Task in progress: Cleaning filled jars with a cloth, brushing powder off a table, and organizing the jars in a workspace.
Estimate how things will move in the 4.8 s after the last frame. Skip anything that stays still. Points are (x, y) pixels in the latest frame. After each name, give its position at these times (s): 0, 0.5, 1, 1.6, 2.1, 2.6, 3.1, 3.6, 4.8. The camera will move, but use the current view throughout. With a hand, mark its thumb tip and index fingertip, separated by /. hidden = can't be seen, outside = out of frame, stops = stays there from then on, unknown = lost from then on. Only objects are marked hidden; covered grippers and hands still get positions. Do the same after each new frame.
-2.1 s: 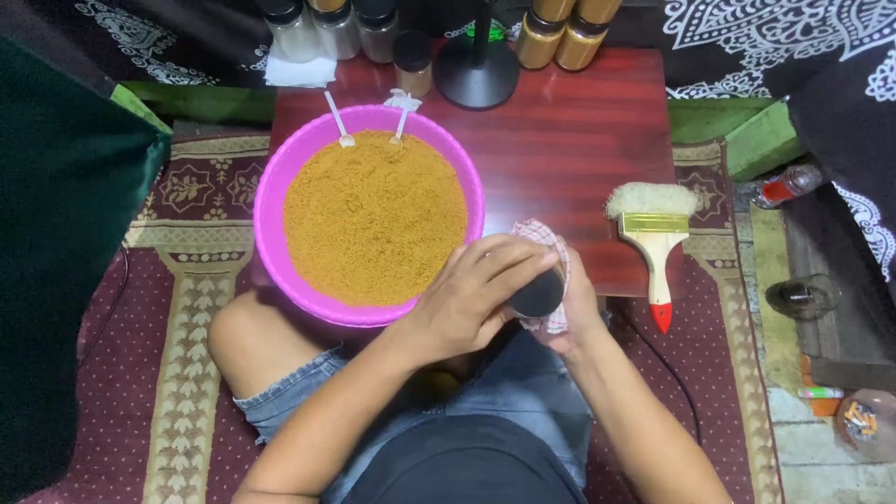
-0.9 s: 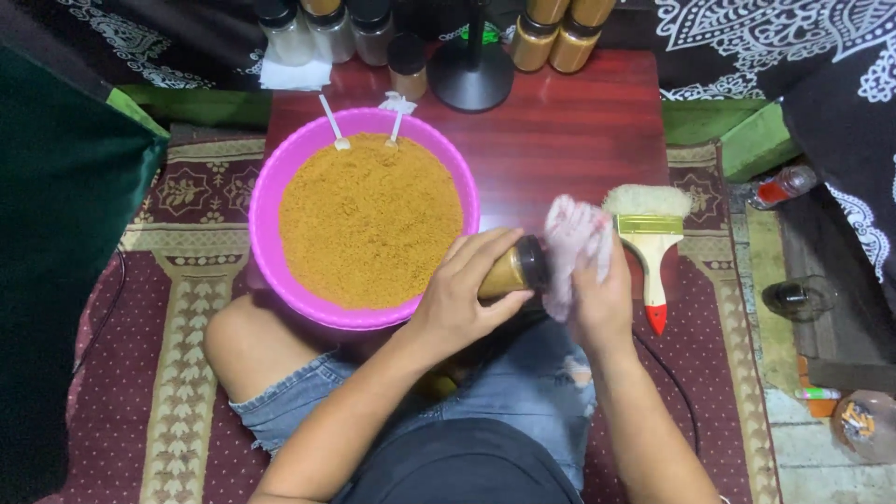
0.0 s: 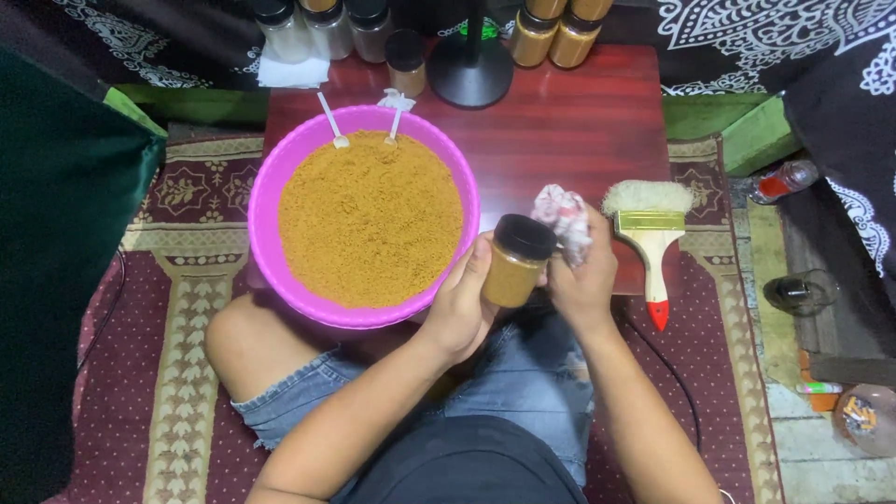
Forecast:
small black-lidded jar of yellow powder: (517, 260) (519, 233) (628, 80) (622, 34) (614, 39) stops
small black-lidded jar of yellow powder: (405, 64) (405, 64) (405, 64) (405, 64) (405, 64) (411, 67) (405, 26) (498, 240) (538, 265)
red and white checked cloth: (563, 220) (533, 223) (533, 223) (533, 223) (533, 223) (518, 221) (525, 221) (548, 235) (552, 231)
left hand: (481, 242)/(521, 229) (528, 262)/(511, 199) (361, 225)/(371, 202) (267, 216)/(272, 195) (237, 208)/(245, 187) (406, 80)/(374, 42) (424, 42)/(386, 5) (520, 276)/(519, 200) (559, 310)/(543, 226)
right hand: (549, 246)/(572, 202) (522, 280)/(540, 195) (613, 104)/(649, 48) (631, 52)/outside (629, 123)/(622, 104) (513, 267)/(523, 211) (538, 255)/(533, 219) (534, 256)/(545, 213) (554, 250)/(520, 243)

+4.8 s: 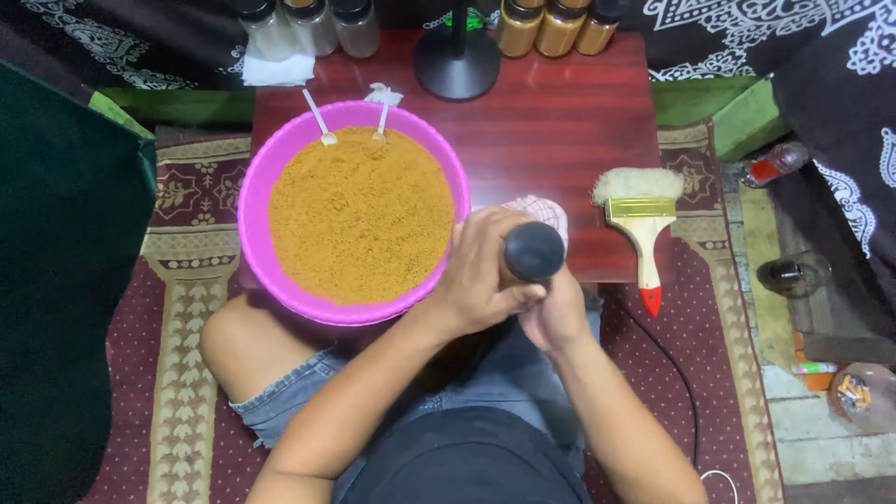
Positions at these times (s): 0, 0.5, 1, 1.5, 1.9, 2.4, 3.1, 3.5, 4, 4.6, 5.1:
small black-lidded jar of yellow powder: (529, 256) (531, 269) (516, 276) (520, 277) (526, 261) (546, 267) (517, 265) (527, 274) (534, 268) (497, 219) (496, 217)
red and white checked cloth: (543, 221) (534, 322) (540, 257) (545, 259) (569, 244) (574, 243) (563, 264) (559, 254) (547, 241) (560, 226) (528, 202)
left hand: (551, 300)/(532, 216) (549, 308)/(531, 232) (555, 306)/(529, 239) (538, 305)/(521, 240) (538, 291)/(523, 228) (532, 295)/(546, 236) (532, 282)/(528, 241) (532, 304)/(536, 244) (540, 306)/(530, 237) (511, 247)/(479, 196) (514, 237)/(489, 170)
right hand: (547, 239)/(512, 234) (540, 273)/(537, 260) (529, 298)/(526, 241) (527, 277)/(536, 254) (566, 260)/(556, 219) (581, 240)/(548, 241) (530, 291)/(558, 236) (568, 246)/(534, 228) (570, 213)/(531, 233) (519, 243)/(565, 209) (506, 241)/(507, 176)

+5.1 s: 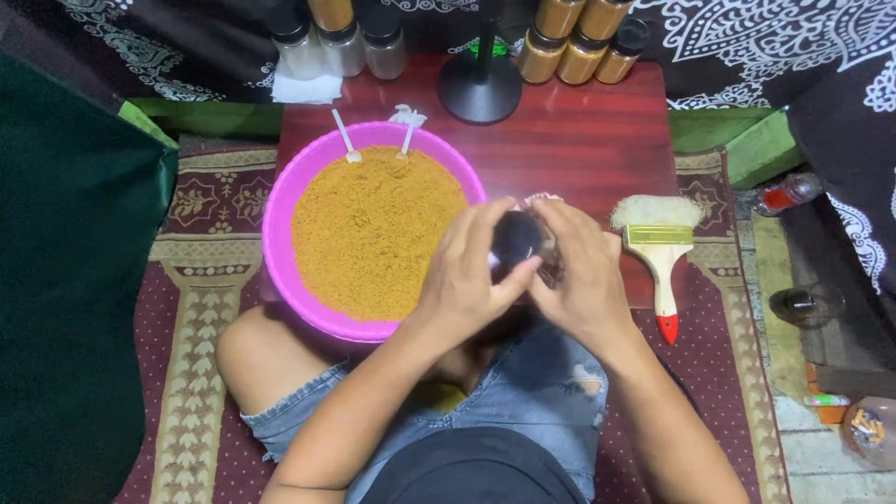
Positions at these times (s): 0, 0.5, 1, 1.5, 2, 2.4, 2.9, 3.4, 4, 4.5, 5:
small black-lidded jar of yellow powder: (517, 242) (678, 105) (662, 54) (656, 60) stops
larger black-lidded jar of yellow powder: (330, 14) (330, 14) (330, 14) (330, 14) outside (484, 239) (484, 275) (496, 284) (514, 265) (529, 273) (531, 283)
red and white checked cloth: (545, 227) (545, 227) (545, 227) (545, 227) (536, 221) (524, 249) (523, 288) (532, 270) (550, 284) (575, 291) (559, 268)
left hand: (535, 263)/(514, 197) (357, 212)/(359, 189) (251, 207)/(248, 189) (340, 28)/outside outside (498, 284)/(487, 203) (505, 313)/(489, 252) (514, 325)/(493, 263) (539, 299)/(515, 250) (516, 305)/(527, 238) (552, 333)/(547, 245)
right hand: (524, 265)/(530, 203) (659, 126)/(702, 88) (644, 81)/(690, 23) (565, 231)/(565, 181) (540, 252)/(524, 221) (516, 279)/(514, 232) (523, 297)/(521, 273) (540, 251)/(515, 242) (540, 293)/(517, 280) (512, 325)/(570, 257) (572, 257)/(537, 267)

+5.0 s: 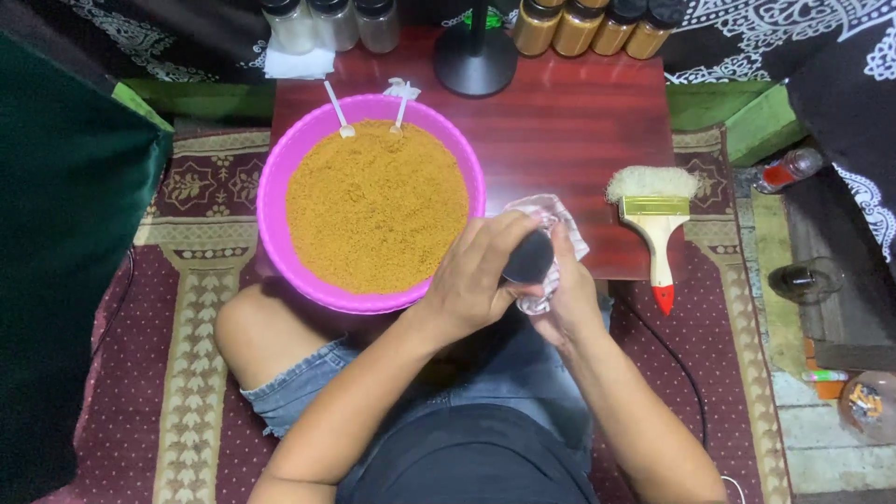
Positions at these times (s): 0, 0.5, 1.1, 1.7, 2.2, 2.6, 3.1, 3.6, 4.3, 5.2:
larger black-lidded jar of yellow powder: (528, 259) (536, 258) (532, 266) (502, 234) (499, 268) (495, 262) (501, 284) (486, 229) (622, 59) outside
red and white checked cloth: (554, 241) (558, 284) (562, 261) (535, 245) (530, 264) (526, 264) (551, 284) (551, 219) (536, 220) (536, 220)
left hand: (547, 303)/(540, 214) (536, 294)/(548, 250) (505, 272)/(528, 230) (505, 262)/(499, 202) (525, 314)/(507, 250) (534, 303)/(492, 234) (534, 349)/(518, 253) (507, 254)/(487, 193) (453, 211)/(458, 185) (345, 212)/(349, 199)
right hand: (568, 229)/(533, 241) (588, 236)/(532, 240) (568, 238)/(520, 231) (508, 259)/(517, 239) (495, 324)/(498, 243) (493, 296)/(520, 239) (519, 277)/(506, 257) (542, 246)/(552, 193) (615, 79)/(635, 16) outside

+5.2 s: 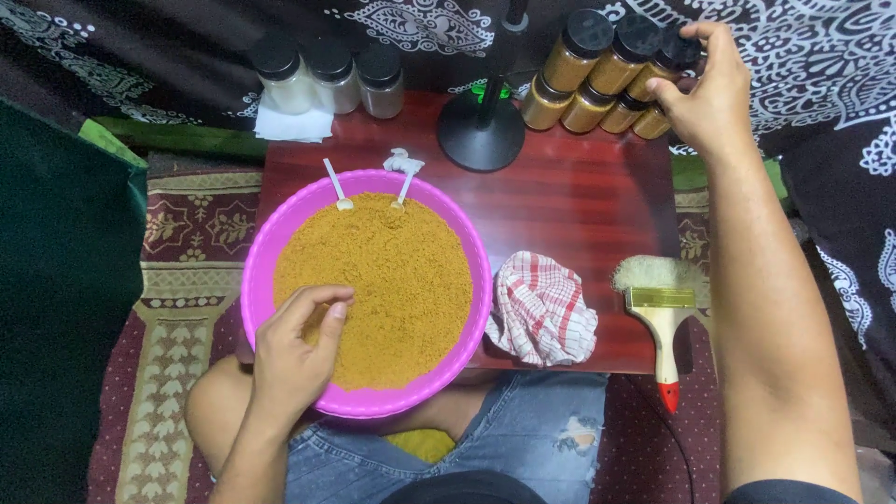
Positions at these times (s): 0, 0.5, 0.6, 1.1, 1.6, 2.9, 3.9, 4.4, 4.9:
red and white checked cloth: (540, 309) (540, 309) (540, 309) (530, 299) (528, 315) (603, 334) (540, 251) (538, 186) (508, 229)
wide paintbrush with red-tipped handle: (661, 315) (661, 315) (661, 315) (671, 271) (577, 228) (690, 311) (369, 268) (235, 278) (198, 291)
left hand: (341, 311)/(345, 294) (482, 361)/(487, 346) (514, 381)/(519, 359) (601, 369)/(621, 332) (556, 340)/(566, 323) (594, 341)/(595, 307) (379, 298)/(351, 266) (247, 288)/(231, 281) (199, 313)/(177, 281)
right hand: (658, 84)/(687, 32) (657, 307)/(673, 265) (642, 347)/(685, 298) (693, 338)/(706, 321) (609, 221)/(622, 212) (692, 333)/(718, 310) (537, 271)/(527, 240) (549, 206)/(547, 185) (508, 255)/(516, 210)

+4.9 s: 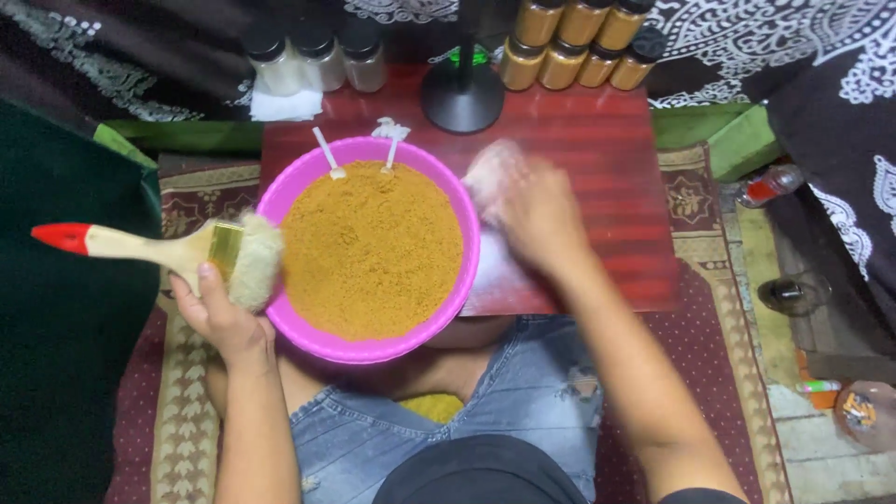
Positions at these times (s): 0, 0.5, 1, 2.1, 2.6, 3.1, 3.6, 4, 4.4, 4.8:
red and white checked cloth: (496, 182) (696, 208) (662, 245) (554, 140) (615, 116) (628, 115) (518, 120) (495, 118) (668, 139) (617, 120)
right hand: (495, 203)/(500, 159) (706, 220)/(716, 190) (679, 266)/(675, 254) (561, 140)/(556, 113) (631, 114)/(620, 88) (636, 126)/(637, 99) (515, 132)/(521, 96) (497, 113)/(489, 89) (676, 131)/(686, 119) (610, 111)/(625, 89)

